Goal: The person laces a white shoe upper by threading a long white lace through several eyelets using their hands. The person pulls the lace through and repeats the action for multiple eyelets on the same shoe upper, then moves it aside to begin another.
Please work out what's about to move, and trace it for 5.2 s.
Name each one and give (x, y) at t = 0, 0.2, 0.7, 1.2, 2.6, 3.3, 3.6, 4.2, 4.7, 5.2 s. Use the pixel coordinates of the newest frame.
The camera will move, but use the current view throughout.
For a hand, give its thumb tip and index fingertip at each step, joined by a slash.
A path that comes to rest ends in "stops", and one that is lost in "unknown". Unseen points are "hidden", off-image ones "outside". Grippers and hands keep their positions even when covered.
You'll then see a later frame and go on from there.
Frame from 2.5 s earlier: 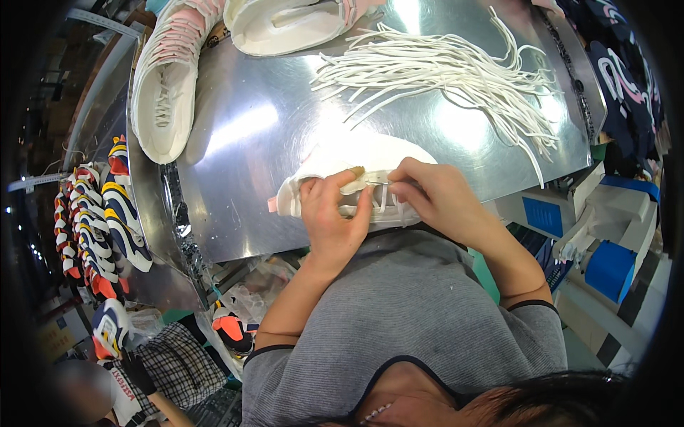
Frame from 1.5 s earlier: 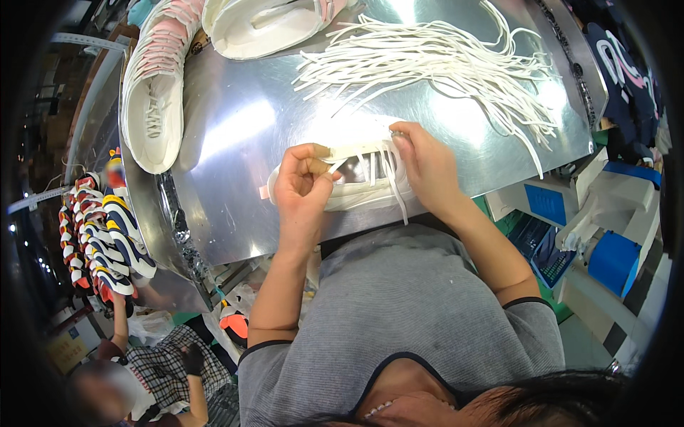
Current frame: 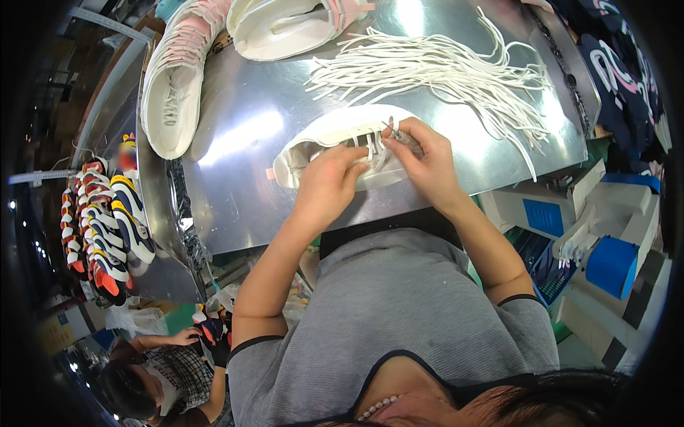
white shoe upper with pink heel: (353, 144) (348, 144) (356, 145) (352, 152) (358, 163) (349, 174) (351, 174) (342, 175) (346, 168) (355, 167)
white shoelace: (371, 146) (372, 149) (380, 148) (370, 148) (380, 165) (376, 182) (376, 181) (372, 181) (361, 180) (364, 170)
small metal lacing hook: (402, 136) (399, 129) (399, 173) (379, 172) (439, 117) (397, 160) (385, 166) (396, 156) (393, 161) (389, 166)
left hand: (365, 168)/(364, 155) (374, 173)/(363, 157) (377, 170)/(361, 162) (371, 178)/(365, 171) (366, 183)/(358, 150) (365, 171)/(347, 145) (361, 170)/(347, 146) (348, 170)/(327, 136) (355, 168)/(337, 133) (351, 156)/(333, 128)
right hand: (388, 145)/(388, 137) (384, 133)/(386, 123) (402, 178)/(407, 174) (384, 173)/(390, 167) (419, 118)/(412, 106) (384, 166)/(388, 153) (387, 173)/(394, 166) (384, 162)/(385, 152) (377, 179)/(362, 166) (372, 179)/(371, 172)

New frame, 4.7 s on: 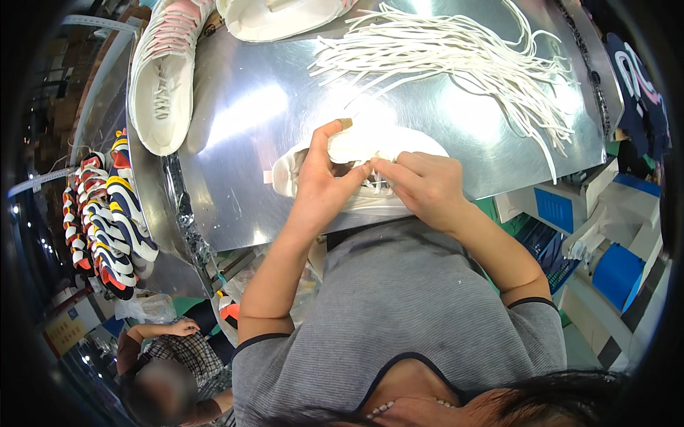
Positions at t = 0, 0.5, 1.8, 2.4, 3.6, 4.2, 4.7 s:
white shoe upper with pink heel: (359, 165) (369, 163) (372, 148) (375, 151) (379, 153) stops
white shoelace: (376, 179) (379, 169) (388, 159) (397, 160) stops
small metal lacing hook: (412, 160) (408, 166) (426, 158) (432, 147) (400, 209) (403, 211) (407, 213)
left hand: (370, 165)/(348, 124) (364, 152)/(344, 118) (362, 176)/(351, 142) (363, 175)/(350, 151) (378, 188)/(366, 164) (372, 187)/(365, 173) (374, 183)/(370, 175)
right hand: (393, 178)/(378, 165) (389, 180)/(388, 172) (406, 154)/(406, 142) (405, 138)/(408, 129) (400, 201)/(382, 178) (414, 219)/(384, 190) (406, 226)/(401, 197)

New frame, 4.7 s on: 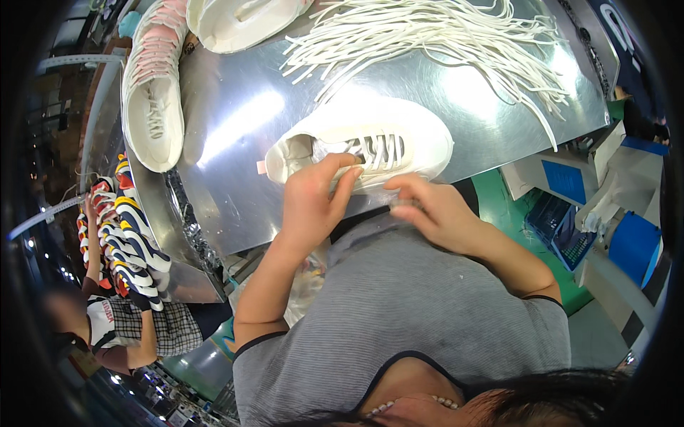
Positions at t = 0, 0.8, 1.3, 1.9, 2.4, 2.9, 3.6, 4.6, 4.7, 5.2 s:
white shoe upper with pink heel: (359, 144) (362, 148) (357, 179) (358, 163) (362, 163) (375, 161) (276, 175) (152, 127) stops
white shoelace: (378, 149) (377, 156) (393, 185) (381, 160) (395, 167) (382, 162) (331, 172) hidden hidden hidden
small metal lacing hook: (393, 199) (381, 180) (402, 128) (393, 178) (442, 125) (417, 130) (342, 125) (342, 109) (341, 140) (353, 200)
white shoe upper with pink heel: (250, 20) (250, 20) (250, 20) (250, 20) (250, 20) (250, 20) (250, 20) (250, 10) (220, 21) (280, 161)
white shoelace: hidden hidden hidden hidden hidden hidden hidden (322, 133) (396, 94) (398, 124)
left hand: (355, 172)/(350, 164) (365, 193)/(362, 172) (366, 224)/(357, 215) (365, 180)/(359, 163) (373, 185)/(375, 172) (353, 155)/(350, 143) (264, 175)/(259, 155) (216, 50)/(209, 53) (188, 66)/(181, 67) (373, 167)/(371, 145)
right hand: (394, 212)/(385, 183) (383, 184)/(390, 176) (391, 135)/(394, 121) (399, 181)/(391, 174) (420, 130)/(421, 125) (400, 135)/(402, 128) (334, 132)/(333, 132) (337, 125)/(314, 110) (353, 141)/(335, 130) (334, 227)/(318, 212)

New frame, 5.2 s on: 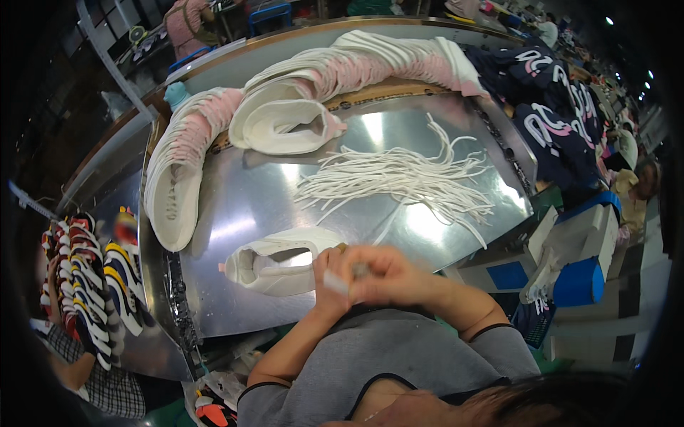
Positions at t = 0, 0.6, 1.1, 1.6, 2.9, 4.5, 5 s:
small metal lacing hook: (360, 270) (331, 242) (339, 230) (339, 248) (369, 203) (357, 247) (342, 258)
white shoe upper with pink heel: (286, 262) (287, 249) (303, 242) (300, 254) (302, 246) (312, 248) (315, 254)
white shoelace: (385, 232) (325, 271) (338, 261) (350, 279) (331, 263) (352, 268) (350, 275)
left hand: (351, 276)/(351, 259) (265, 259)/(259, 255) (295, 227)/(319, 229) (313, 248)/(319, 243) (315, 274)/(309, 255) (330, 257)/(321, 253) (336, 262)/(335, 252)
right hand: (349, 285)/(338, 278) (318, 247)/(317, 248) (325, 236)/(324, 236) (329, 255)/(330, 251) (350, 217)/(354, 206) (349, 251)/(351, 244) (343, 258)/(348, 254)

